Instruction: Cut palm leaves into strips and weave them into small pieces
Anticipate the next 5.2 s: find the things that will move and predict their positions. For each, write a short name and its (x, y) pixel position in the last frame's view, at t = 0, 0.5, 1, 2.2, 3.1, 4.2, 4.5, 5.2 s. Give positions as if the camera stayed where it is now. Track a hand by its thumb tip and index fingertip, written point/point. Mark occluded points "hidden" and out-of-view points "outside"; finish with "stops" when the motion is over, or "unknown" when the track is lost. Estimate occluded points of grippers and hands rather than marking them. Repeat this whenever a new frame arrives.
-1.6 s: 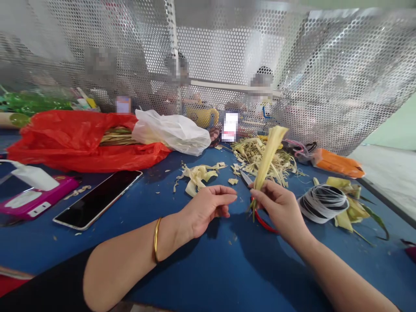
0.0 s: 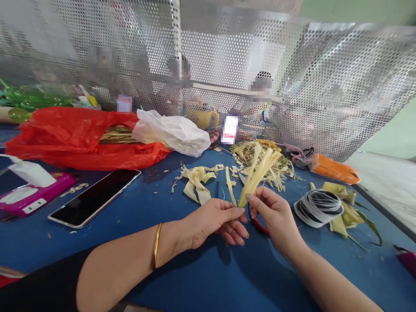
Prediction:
bunch of pale yellow-green palm leaf strips: (249, 189) (250, 205) (244, 221) (248, 189) (249, 189) (235, 197) (235, 197) (236, 207)
left hand: (251, 208)/(245, 222) (234, 195)/(240, 206) (238, 200)/(242, 202) (233, 196)/(238, 206) (233, 192)/(233, 200) (229, 190)/(236, 201) (233, 201)/(241, 200) (242, 211)/(244, 207)
right hand: (247, 194)/(250, 204) (245, 209)/(239, 214) (245, 215)/(238, 217) (259, 197)/(264, 192) (262, 187)/(266, 191) (244, 227)/(245, 235) (239, 234)/(239, 241) (243, 202)/(243, 204)

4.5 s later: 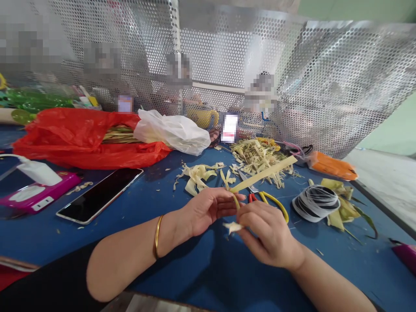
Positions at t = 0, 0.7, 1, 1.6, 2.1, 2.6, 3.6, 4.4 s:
bunch of pale yellow-green palm leaf strips: (235, 192) (236, 203) (237, 200) (235, 198) (237, 202) (238, 211) (235, 217) (226, 199)
left hand: (233, 197)/(241, 196) (242, 206)/(244, 202) (243, 206)/(244, 203) (237, 198)/(241, 193) (243, 201)/(245, 198) (248, 215)/(251, 215) (251, 211)/(243, 223) (226, 183)/(234, 194)
right hand: (239, 227)/(239, 234) (243, 198)/(243, 200) (250, 188)/(253, 204) (243, 195)/(250, 207) (244, 192)/(248, 203) (240, 197)/(245, 205) (241, 213)/(235, 212) (240, 218)/(233, 218)

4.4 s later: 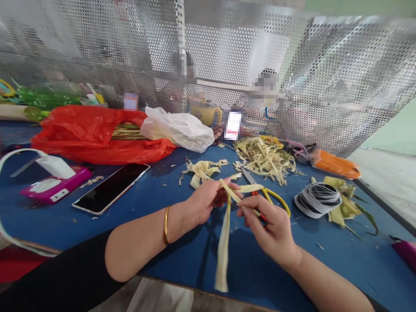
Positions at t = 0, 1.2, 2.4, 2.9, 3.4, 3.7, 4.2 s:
bunch of pale yellow-green palm leaf strips: (231, 194) (244, 200) (234, 200) (246, 194) (245, 188) (242, 193) (242, 185)
left hand: (230, 179)/(237, 189) (250, 185)/(250, 203) (241, 188)/(236, 190) (252, 194)/(245, 198) (244, 190)/(244, 195) (248, 189)/(241, 191) (245, 187)/(238, 186)
right hand: (244, 211)/(237, 212) (254, 187)/(251, 198) (243, 206)/(230, 203) (251, 188)/(255, 199) (249, 190)/(249, 196) (244, 192)/(240, 200) (240, 181)/(241, 189)

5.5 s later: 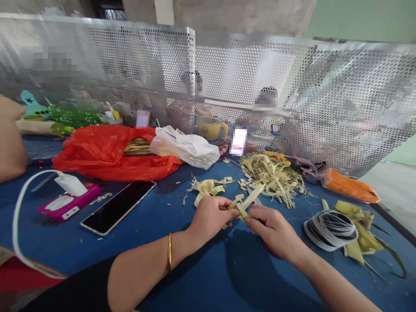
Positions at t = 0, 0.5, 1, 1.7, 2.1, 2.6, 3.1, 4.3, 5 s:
bunch of pale yellow-green palm leaf strips: (240, 209) (243, 217) (255, 235) (244, 219) (242, 216) (237, 208) (233, 205) (238, 211) (245, 226)
left hand: (239, 212)/(240, 213) (242, 221)/(242, 226) (254, 240)/(252, 244) (249, 220)/(243, 230) (248, 218)/(240, 226) (247, 213)/(239, 218) (238, 206)/(240, 209) (247, 206)/(240, 216) (253, 223)/(246, 236)
right hand: (245, 217)/(259, 232) (240, 213)/(246, 214) (265, 190)/(267, 203) (256, 205)/(253, 196) (253, 212)/(252, 222) (230, 237)/(225, 231) (230, 250)/(226, 252) (248, 203)/(247, 212) (248, 208)/(252, 218)

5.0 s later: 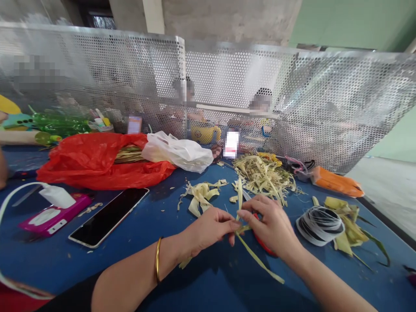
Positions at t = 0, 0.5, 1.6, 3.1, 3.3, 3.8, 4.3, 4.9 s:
bunch of pale yellow-green palm leaf strips: (239, 227) (242, 238) (229, 208) (229, 208) (234, 216) (235, 225) (234, 222) (228, 210)
left hand: (246, 223)/(240, 237) (249, 240)/(241, 260) (232, 201)/(234, 211) (237, 214)/(239, 213) (241, 219)/(241, 222) (243, 226)/(237, 232) (243, 215)/(238, 228) (235, 209)/(233, 215)
right hand: (241, 209)/(246, 219) (240, 208)/(250, 223) (239, 215)/(244, 223) (242, 216)/(237, 218) (241, 204)/(243, 218) (238, 207)/(246, 219) (242, 201)/(248, 218) (234, 213)/(239, 227)

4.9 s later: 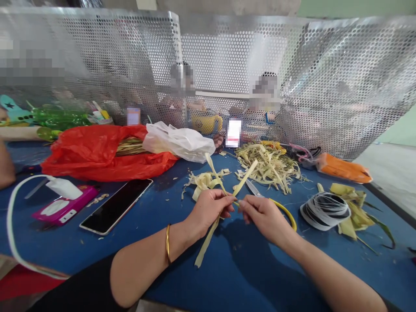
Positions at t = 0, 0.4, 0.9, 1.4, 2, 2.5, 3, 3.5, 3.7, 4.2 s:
bunch of pale yellow-green palm leaf strips: (232, 198) (237, 210) (240, 193) (238, 206) (229, 189) (227, 191) (224, 188) (241, 224) (241, 224) (235, 213)
left hand: (239, 197)/(236, 203) (244, 207)/(242, 217) (226, 186)/(227, 188) (244, 200)/(245, 211) (233, 186)/(235, 190) (229, 183)/(231, 184) (229, 189)/(230, 188) (246, 221)/(245, 234) (245, 222)/(243, 235) (239, 199)/(239, 218)
right hand: (237, 201)/(243, 214) (244, 191)/(244, 200) (251, 192)/(247, 197) (254, 197)/(243, 202) (237, 206)/(240, 223) (225, 222)/(225, 227) (263, 220)/(229, 222) (259, 192)/(267, 175) (251, 193)/(253, 183) (242, 219)/(238, 221)

